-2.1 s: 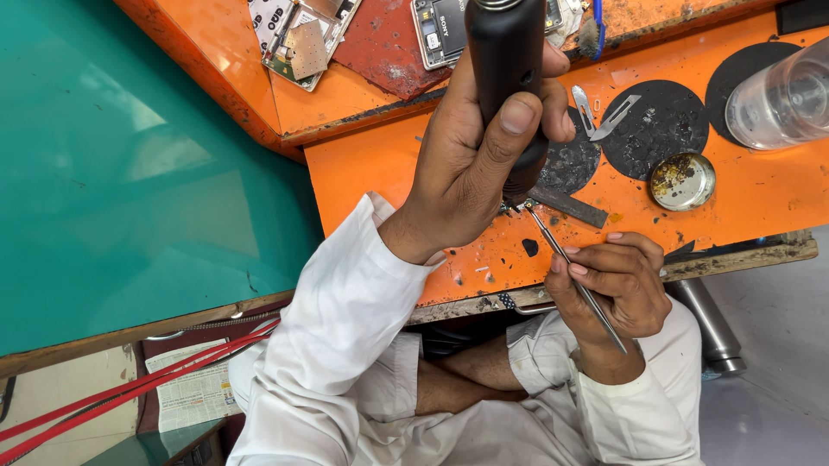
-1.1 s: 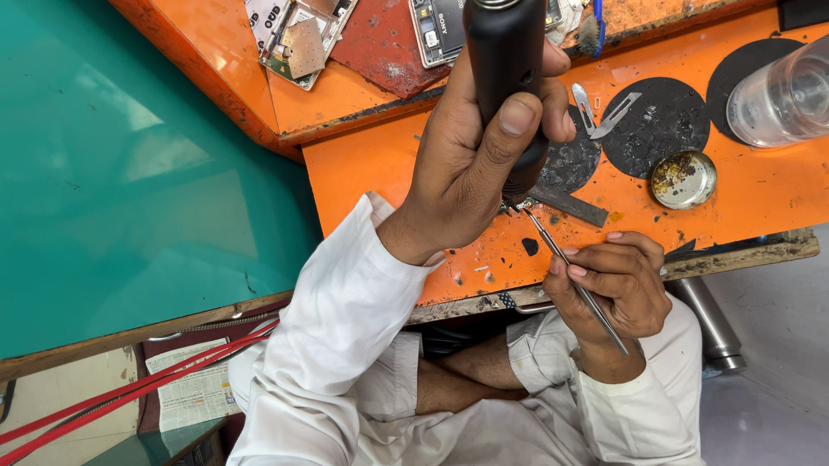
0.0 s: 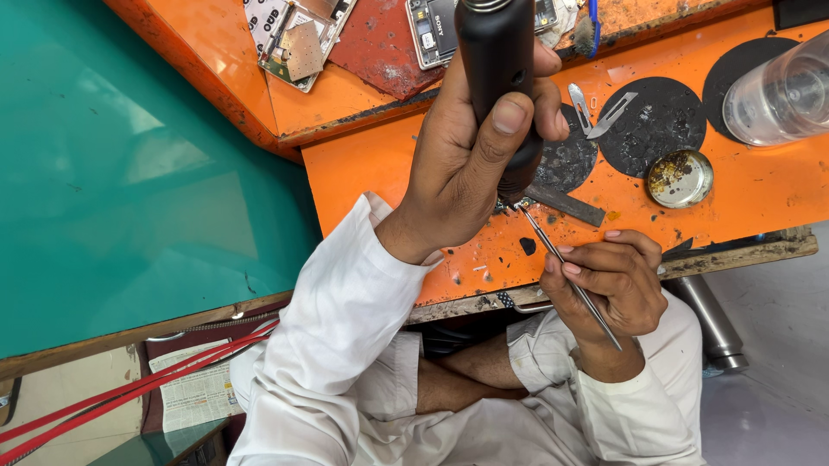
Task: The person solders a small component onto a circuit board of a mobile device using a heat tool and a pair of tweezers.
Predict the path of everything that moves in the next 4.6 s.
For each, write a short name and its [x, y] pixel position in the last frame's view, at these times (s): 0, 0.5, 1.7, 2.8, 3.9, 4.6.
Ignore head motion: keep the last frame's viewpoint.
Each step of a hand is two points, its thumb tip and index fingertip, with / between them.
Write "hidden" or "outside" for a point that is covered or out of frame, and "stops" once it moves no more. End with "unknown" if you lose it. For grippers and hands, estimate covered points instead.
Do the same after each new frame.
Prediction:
left hand: [511, 115]/[544, 69] [510, 112]/[541, 69] [506, 115]/[537, 71] [506, 119]/[538, 72] [508, 117]/[538, 75] [499, 109]/[527, 69]

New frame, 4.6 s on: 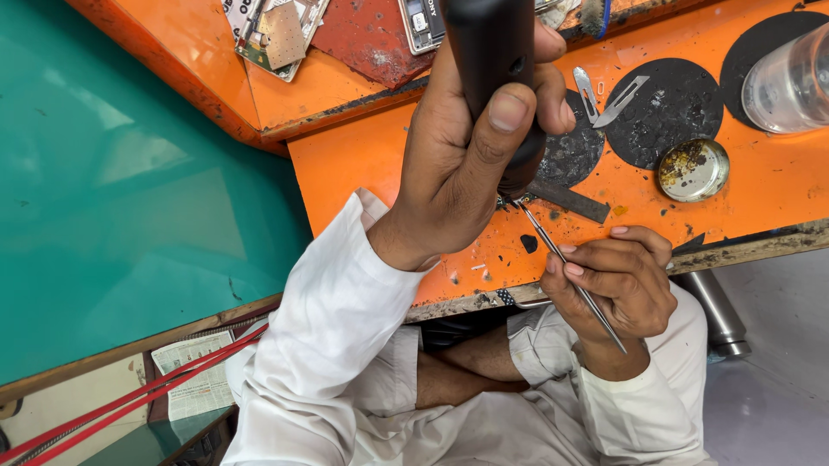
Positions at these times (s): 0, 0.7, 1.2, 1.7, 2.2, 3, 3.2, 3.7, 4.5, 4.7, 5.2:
black hot air gun: [499, 71] [465, 48] [463, 53] [473, 47] [467, 48] [467, 40] stops
curved metal tweezers: [574, 277] [569, 270] [567, 271] [566, 268] [566, 269] [585, 273] [595, 270] [593, 270] [585, 272] [574, 284] [558, 280]
left hand: [504, 106]/[536, 55] [491, 94]/[516, 47] [490, 87]/[512, 43] [495, 87]/[517, 41] [486, 93]/[509, 48] [487, 91]/[521, 55] [494, 87]/[525, 53] [490, 87]/[520, 51] [486, 87]/[516, 52] stops
right hand: [549, 254]/[574, 275] [541, 260]/[568, 268] [536, 266]/[562, 265] [536, 264]/[563, 265] [539, 258]/[569, 267] [560, 259]/[591, 269] [573, 256]/[601, 266] [570, 253]/[596, 264] [560, 256]/[583, 265] [552, 255]/[562, 266] [542, 256]/[545, 268]

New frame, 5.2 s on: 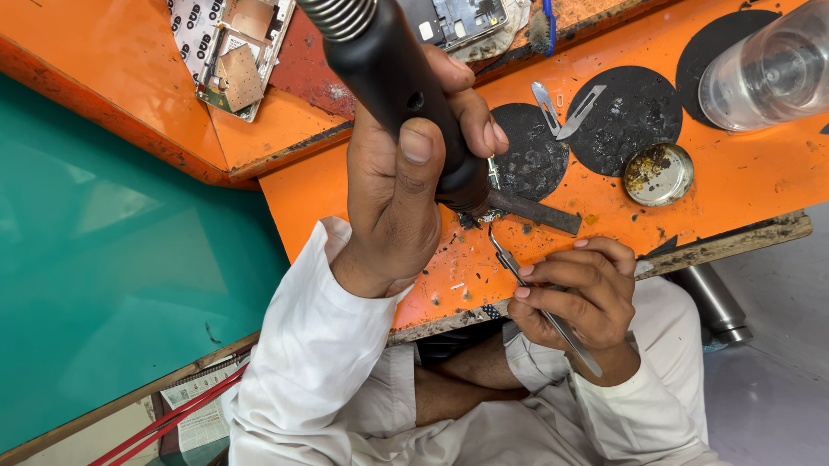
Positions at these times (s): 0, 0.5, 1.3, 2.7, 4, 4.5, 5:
black hot air gun: [396, 84] [394, 86] [400, 94] [398, 99] [410, 111] stops
curved metal tweezers: [541, 303] [543, 301] [540, 308] [543, 294] [569, 298] [548, 293] [545, 295]
left hand: [412, 142]/[456, 90] [412, 140]/[453, 87] [418, 145]/[459, 95] [415, 153]/[459, 98] [434, 159]/[468, 106] [430, 160]/[464, 104] [426, 164]/[462, 104]
right hand: [524, 278]/[526, 291] [517, 279]/[528, 290] [512, 295]/[521, 307] [513, 287]/[533, 293] [540, 287]/[570, 295] [522, 279]/[549, 292] [520, 284]/[547, 296]

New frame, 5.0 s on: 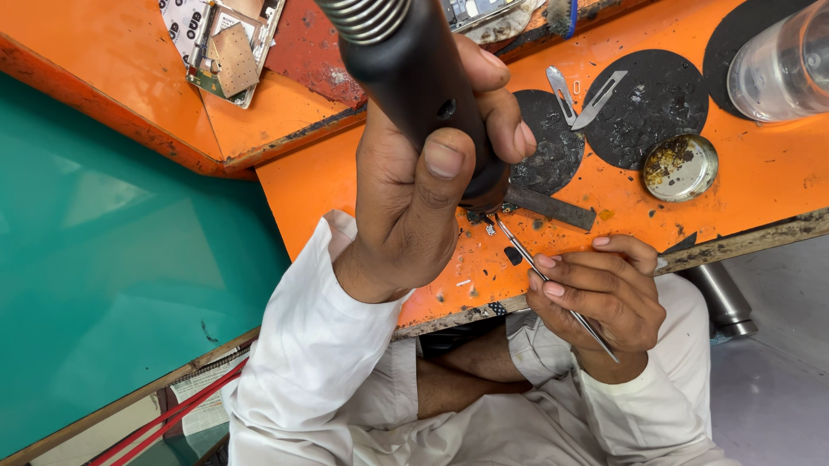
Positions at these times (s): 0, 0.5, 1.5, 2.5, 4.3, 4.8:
black hot air gun: [420, 88] [421, 91] [445, 97] [443, 81] [436, 79] [433, 77]
curved metal tweezers: [556, 289] [561, 293] [604, 295] [718, 254] [697, 240] [699, 247]
round metal flux tin: [680, 167] [680, 167] [680, 167] [711, 160] stops
left hand: [444, 153]/[483, 83] [446, 151]/[486, 86] [476, 158]/[508, 92] [475, 147]/[503, 86] [470, 149]/[498, 82] [466, 148]/[495, 82]
right hand: [529, 277]/[558, 291] [531, 283]/[562, 296] [574, 276]/[608, 288] [712, 221]/[731, 242] [677, 210]/[718, 220] [670, 220]/[716, 224]

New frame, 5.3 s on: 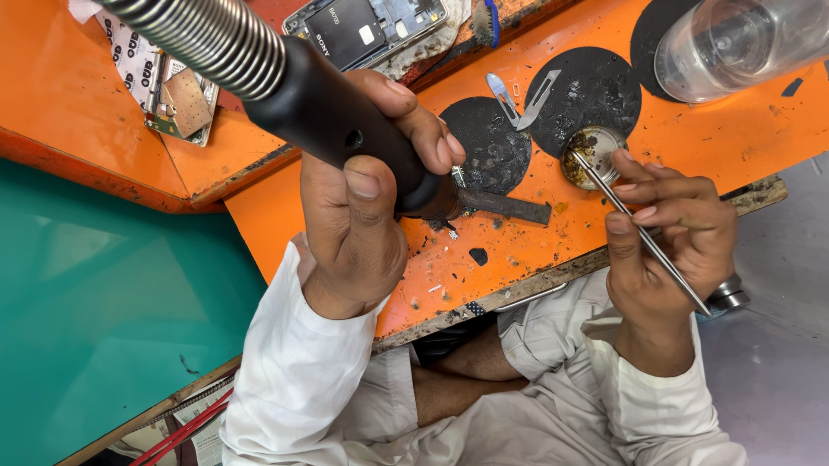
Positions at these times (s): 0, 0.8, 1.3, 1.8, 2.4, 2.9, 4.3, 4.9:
curved metal tweezers: [640, 233] [654, 219] [663, 226] [693, 236] [543, 287] [531, 288] [527, 291] [538, 289]
right hand: [610, 210]/[658, 206] [631, 196]/[671, 201] [643, 209]/[687, 212] [689, 230]/[724, 220] [505, 278]/[534, 279] [499, 285]/[519, 284] [497, 289]/[526, 294] [500, 283]/[538, 283]

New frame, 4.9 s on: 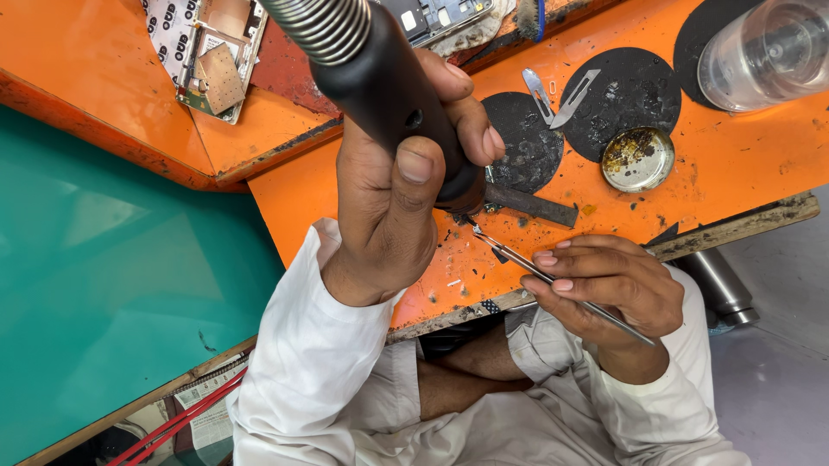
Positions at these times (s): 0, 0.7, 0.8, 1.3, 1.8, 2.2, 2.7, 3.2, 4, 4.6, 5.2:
tiny silver component: [477, 230] [479, 229] [480, 226] [478, 225] [477, 227] [477, 225] [479, 218] stops
right hand: [523, 279]/[563, 281] [521, 286]/[559, 293] [524, 286]/[558, 292] [524, 289]/[556, 292] [523, 288]/[551, 291] [523, 291]/[547, 294] [530, 289]/[549, 295] [537, 289]/[544, 288] [534, 286]/[543, 286] [527, 286]/[545, 285] [524, 285]/[545, 283]

